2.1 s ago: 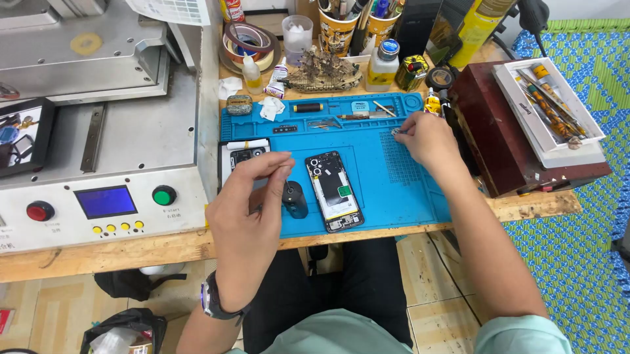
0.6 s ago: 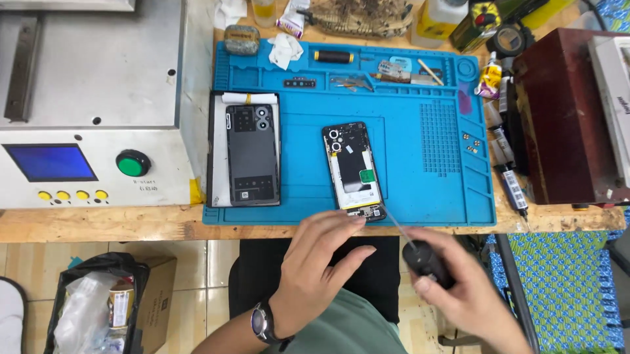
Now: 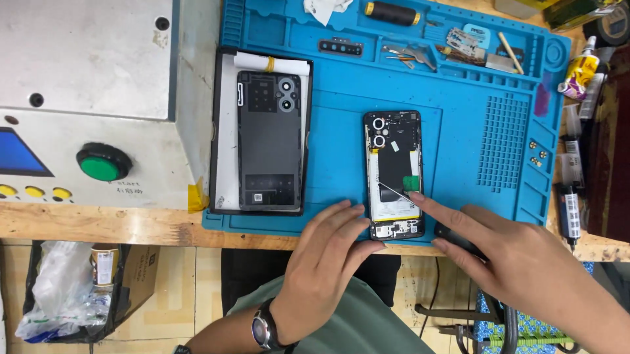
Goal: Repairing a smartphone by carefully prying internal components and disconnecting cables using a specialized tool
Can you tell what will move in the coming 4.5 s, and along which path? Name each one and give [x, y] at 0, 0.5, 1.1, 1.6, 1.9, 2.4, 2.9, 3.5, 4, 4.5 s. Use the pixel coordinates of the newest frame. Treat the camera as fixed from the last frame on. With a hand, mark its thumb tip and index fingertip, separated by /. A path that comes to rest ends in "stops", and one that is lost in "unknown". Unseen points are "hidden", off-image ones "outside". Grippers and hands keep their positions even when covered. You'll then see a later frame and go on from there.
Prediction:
black-handled screwdriver: [445, 233] [429, 226] [431, 230] [432, 238] [431, 241] [429, 249] [416, 259] [408, 262] [406, 258] [404, 259]
left hand: [378, 252]/[367, 222] [377, 234]/[365, 210] [377, 237]/[363, 216] [379, 243]/[361, 224] [381, 242]/[361, 228] [382, 245]/[360, 231] [381, 244]/[359, 233] [379, 243]/[357, 237] stops
right hand: [442, 253]/[417, 193] [431, 254]/[407, 195] [430, 255]/[409, 194] [431, 258]/[407, 199] [427, 260]/[404, 202] [428, 265]/[404, 206] [410, 274]/[398, 213] [398, 273]/[395, 212] [395, 263]/[392, 203] [395, 262]/[393, 203]

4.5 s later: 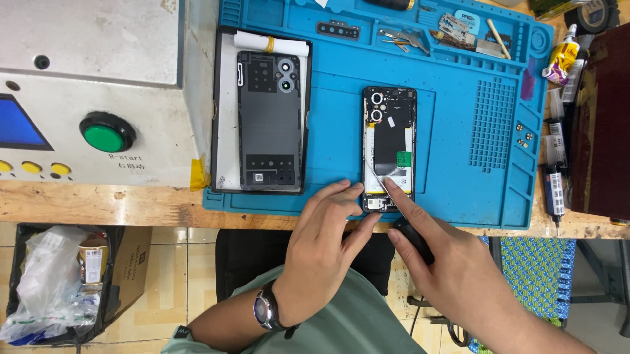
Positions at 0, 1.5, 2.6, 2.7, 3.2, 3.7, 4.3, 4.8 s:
black-handled screwdriver: [405, 230] [410, 224] [408, 229] [408, 230] [411, 240] stops
right hand: [394, 240]/[390, 183] [393, 231]/[388, 176] [397, 239]/[390, 180] [396, 242]/[389, 184] [399, 252]/[391, 198] [399, 254]/[390, 198] [400, 257]/[390, 198] [400, 259]/[392, 201]

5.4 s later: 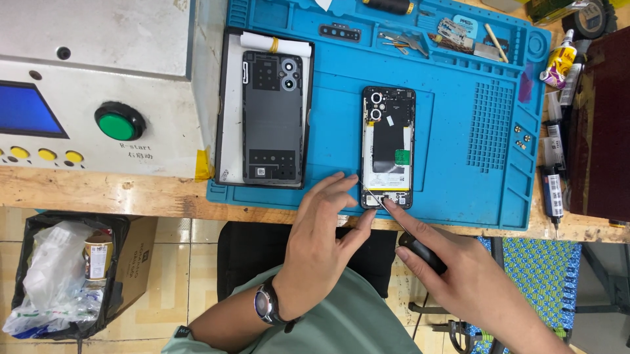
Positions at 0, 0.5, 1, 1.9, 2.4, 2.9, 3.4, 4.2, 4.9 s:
black-handled screwdriver: [411, 243] [411, 245] [413, 246] [417, 340] [447, 296] [424, 248] [421, 243] [412, 257] [409, 262]
left hand: [374, 218]/[354, 206] [375, 219]/[353, 205] [375, 218]/[355, 206] [349, 313]/[342, 327] [340, 280]/[332, 271] [365, 215]/[360, 183] [365, 211]/[362, 175] [360, 212]/[363, 177] [359, 215]/[363, 179]
right hand: [400, 258]/[390, 202] [402, 258]/[391, 204] [404, 260]/[390, 205] outside/[379, 314] [441, 311]/[420, 258] [411, 258]/[394, 207] [413, 255]/[392, 202] [401, 271]/[390, 213] [398, 275]/[388, 218]

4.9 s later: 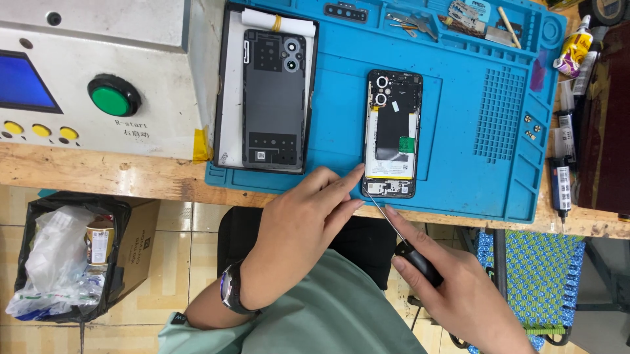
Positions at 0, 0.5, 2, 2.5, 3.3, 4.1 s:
black-handled screwdriver: [408, 253] [400, 252] [397, 258] [417, 249] [428, 242] [423, 241]
right hand: [396, 265]/[387, 207] [387, 262]/[386, 205] [385, 268]/[383, 212] [407, 263]/[391, 208] [426, 254]/[398, 205] [418, 254]/[393, 203]

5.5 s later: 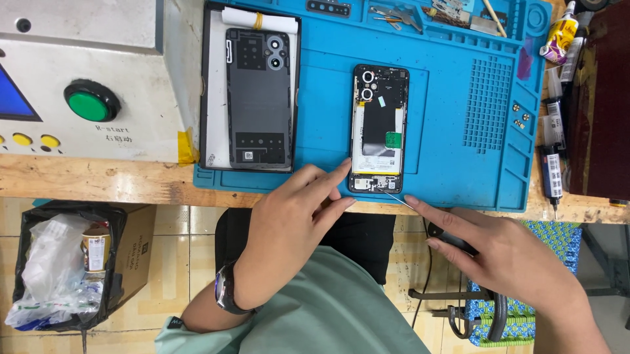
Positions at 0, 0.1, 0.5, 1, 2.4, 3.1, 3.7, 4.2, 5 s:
black-handled screwdriver: [438, 233] [438, 234] [443, 233] [447, 233] [385, 343] [388, 349] [383, 344] [379, 342] [377, 339]
left hand: [349, 202]/[349, 161] [349, 203]/[350, 161] [349, 201]/[350, 161] [351, 202]/[352, 162] [368, 344]/[368, 328] [327, 350]/outside outside outside outside
right hand: [434, 248]/[410, 196] [434, 247]/[411, 196] [438, 247]/[419, 194] [441, 247]/[423, 194] outside/[361, 321] outside/[348, 330] [391, 353]/[345, 325] [386, 353]/[341, 325] [385, 350]/[339, 324]

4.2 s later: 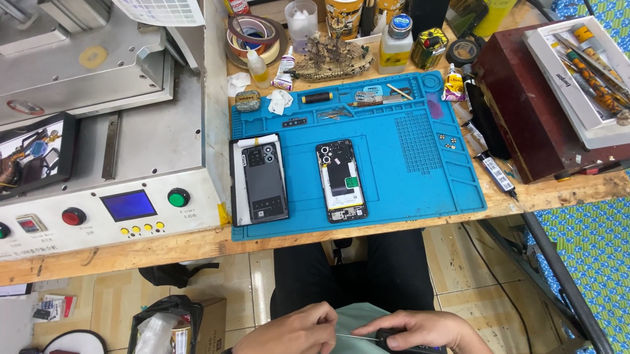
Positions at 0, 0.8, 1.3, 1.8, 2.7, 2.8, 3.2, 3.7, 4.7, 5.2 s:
black-handled screwdriver: [386, 339] [385, 338] [389, 337] [388, 335] [383, 333] [383, 332] [404, 332] [421, 308] [392, 331] [399, 340]
left hand: outside outside [337, 336]/[343, 327] [339, 331]/[350, 322] [312, 324]/[310, 331] [312, 323]/[309, 332] [252, 305]/[249, 308] [153, 335]/[155, 331] [134, 335]/[139, 337] [286, 203]/[330, 179]
right hand: [387, 342]/[356, 334] [386, 340]/[354, 334] [389, 339]/[360, 332] [387, 336]/[358, 331] [381, 333]/[352, 324] [380, 333]/[352, 324] [401, 329]/[373, 319] [421, 318]/[401, 299] [386, 329]/[368, 318] outside/[363, 347]

